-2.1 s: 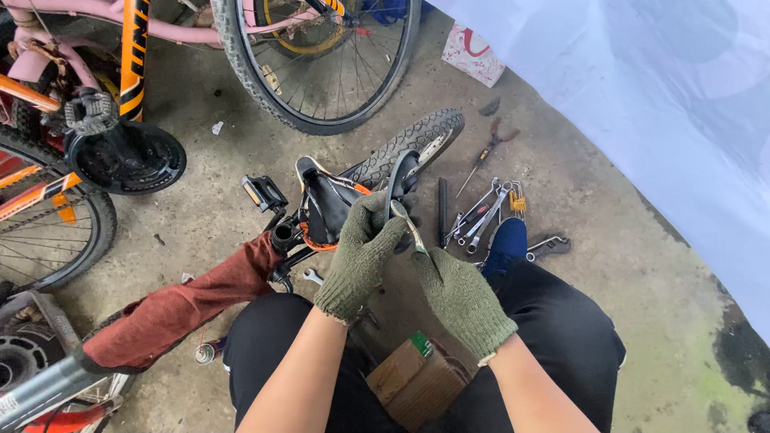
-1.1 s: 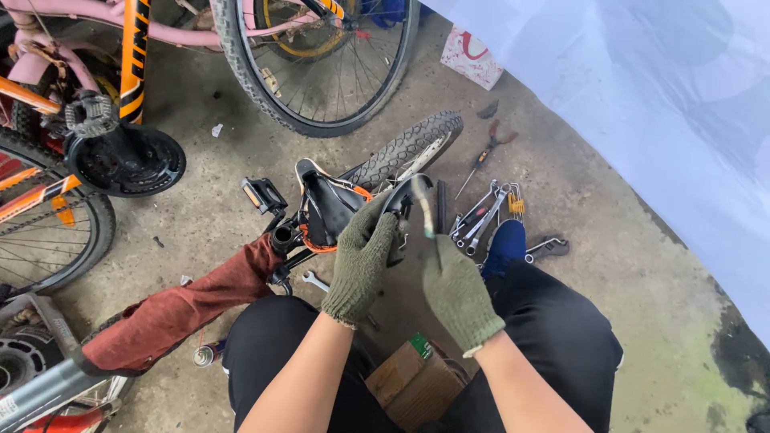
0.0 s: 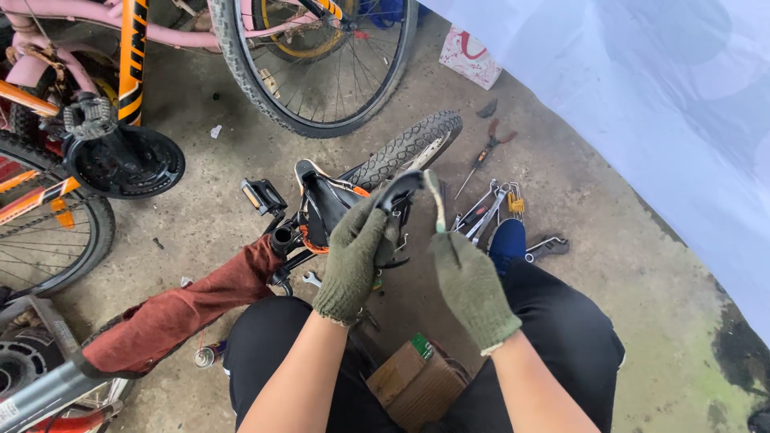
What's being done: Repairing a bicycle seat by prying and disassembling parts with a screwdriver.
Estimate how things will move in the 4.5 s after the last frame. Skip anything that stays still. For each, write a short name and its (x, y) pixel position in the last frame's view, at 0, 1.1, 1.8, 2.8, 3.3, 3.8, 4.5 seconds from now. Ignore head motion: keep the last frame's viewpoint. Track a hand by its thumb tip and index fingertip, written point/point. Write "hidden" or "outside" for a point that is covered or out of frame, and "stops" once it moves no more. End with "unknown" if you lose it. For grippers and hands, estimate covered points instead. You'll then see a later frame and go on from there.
old white toothbrush: (440, 214) (433, 211) (439, 215) (435, 285) hidden hidden (394, 275)
curved gray plastic saddle trim: (387, 202) (375, 208) (347, 202) (327, 215) (356, 213) (377, 245) (363, 237)
left hand: (375, 212)/(382, 195) (369, 214)/(373, 196) (338, 205)/(349, 188) (320, 189)/(331, 206) (366, 209)/(371, 210) (384, 247)/(394, 262) (331, 316)/(357, 249)
right hand: (429, 245)/(434, 241) (426, 237)/(436, 229) (439, 240)/(446, 248) (436, 283)/(437, 284) (429, 261)/(425, 255) (393, 233)/(385, 209) (393, 195)/(401, 182)

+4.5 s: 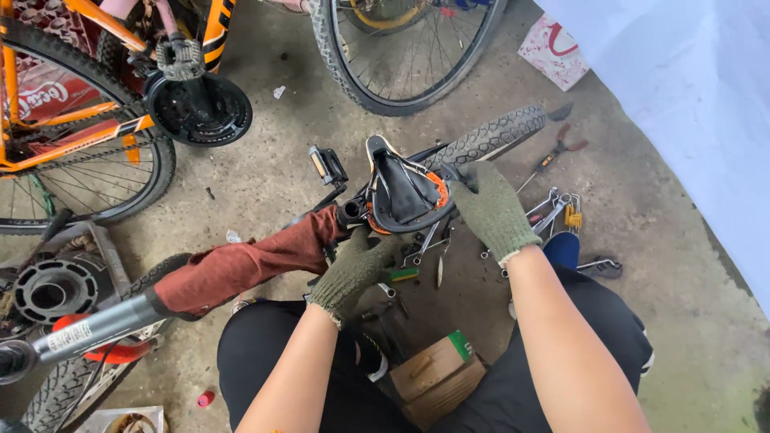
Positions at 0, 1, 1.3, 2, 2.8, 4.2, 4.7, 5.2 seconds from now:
curved gray plastic saddle trim: (416, 225) (415, 230) (417, 226) (425, 239) (432, 238) (432, 250) (440, 255) (478, 217)
black and orange bicycle saddle: (402, 189) (401, 191) (403, 189) (420, 197) (426, 186) (428, 195) (413, 220) (438, 208)
left hand: (372, 298)/(409, 236) (394, 224)/(380, 236) (390, 222)/(380, 234) (393, 196)/(385, 169) (422, 214)/(393, 174) (364, 186)/(386, 176) (334, 185)/(380, 170) (314, 201)/(376, 175)
right hand: (454, 187)/(463, 174) (434, 198)/(444, 186) (430, 196)/(443, 190) (461, 195)/(461, 193) (472, 188)/(463, 190) (468, 184)/(460, 185) (455, 193)/(446, 180) (481, 178)/(477, 161)

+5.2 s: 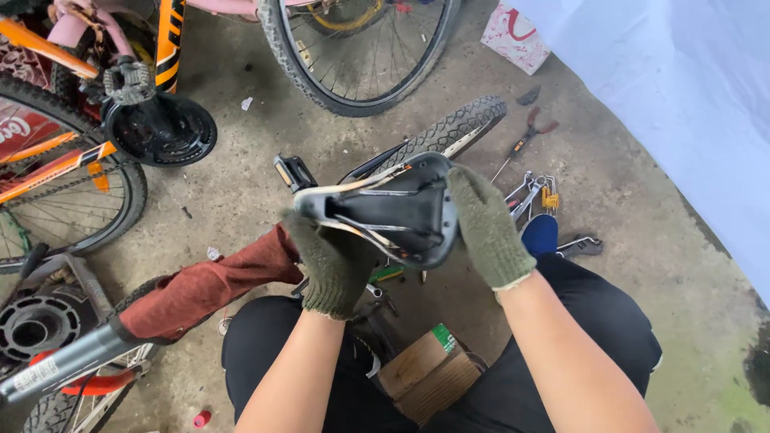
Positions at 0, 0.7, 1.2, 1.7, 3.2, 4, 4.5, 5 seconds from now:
curved gray plastic saddle trim: (449, 214) (455, 238) (390, 178) (392, 177) (371, 153) (350, 153) (345, 153) (339, 144)
black and orange bicycle saddle: (391, 212) (432, 276) (394, 232) (395, 229) (379, 190) (364, 186) (360, 186) (357, 173)
left hand: (283, 213)/(346, 182) (383, 214)/(428, 221) (342, 209)/(377, 205) (341, 203)/(372, 195) (396, 217)/(373, 201) (394, 224)/(372, 221) (401, 231)/(400, 254) (403, 311)/(413, 300)
right hand: (447, 175)/(444, 159) (435, 215)/(425, 192) (438, 210)/(439, 181) (428, 190)/(436, 169) (384, 243)/(399, 218) (400, 212)/(391, 211) (383, 240)/(377, 218) (461, 220)/(467, 226)

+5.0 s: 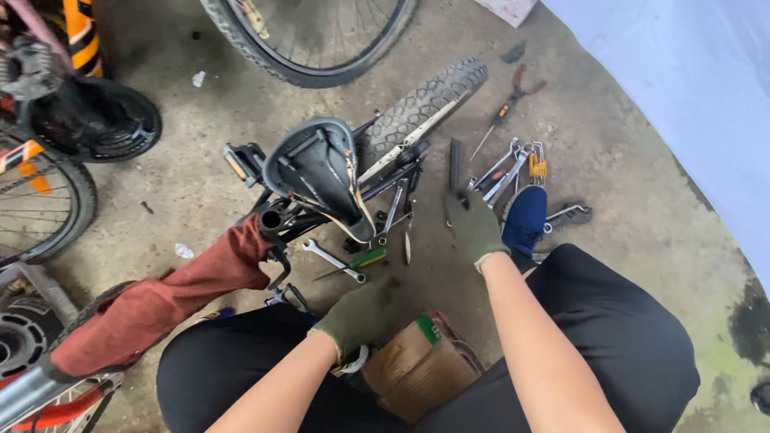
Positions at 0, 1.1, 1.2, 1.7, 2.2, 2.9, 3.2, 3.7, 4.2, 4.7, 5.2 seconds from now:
old white toothbrush: (407, 247) (408, 253) (396, 262) (401, 231) (400, 222) (393, 223) (400, 228) (401, 228) (401, 230) (398, 219) (381, 199)
left hand: (389, 307)/(400, 295) (392, 297)/(387, 283) (391, 293)/(386, 280) (408, 258)/(398, 230) (401, 243)/(398, 225) (398, 245)/(397, 231) (405, 248)/(402, 233) (408, 246)/(405, 231) (408, 247)/(405, 228) (406, 236)/(404, 231) (399, 227)/(385, 182)
right hand: (447, 204)/(454, 209) (412, 231)/(417, 237) (410, 236)/(415, 244) (393, 232)/(405, 238) (454, 248)/(459, 248) (442, 257)/(442, 258) (441, 252)/(443, 255) (471, 232)/(474, 232) (471, 231)/(473, 239) (468, 227)/(471, 234) (456, 180)/(465, 171)

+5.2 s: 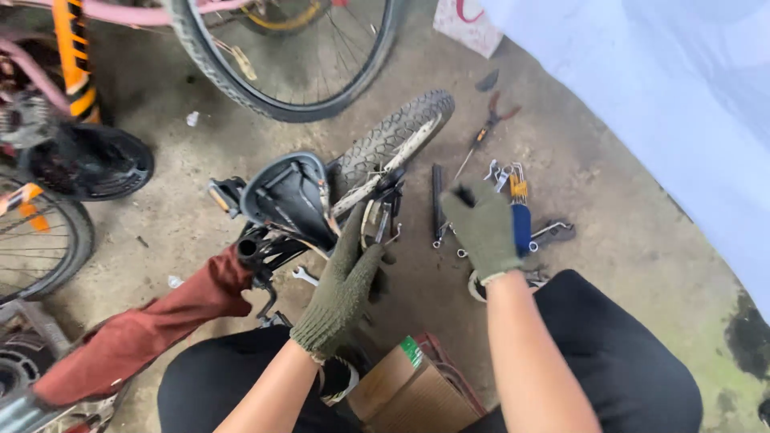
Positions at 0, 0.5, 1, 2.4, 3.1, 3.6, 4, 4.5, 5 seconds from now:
old white toothbrush: (366, 226) (330, 275) (320, 251) (349, 227) stops
left hand: (385, 253)/(371, 207) (330, 284)/(335, 256) (315, 256)/(327, 233) (346, 240)/(358, 214) (343, 239)/(353, 210) (347, 245)/(356, 214) (343, 241)/(351, 211) (348, 243)/(356, 214) (345, 249)/(351, 218)
right hand: (444, 201)/(453, 191) (393, 248)/(394, 230) (377, 245)/(369, 217) (351, 237)/(351, 217) (350, 231)/(352, 215) (351, 234)/(350, 222) (344, 236)/(348, 224) (349, 231)/(353, 220) (351, 230)/(356, 219)

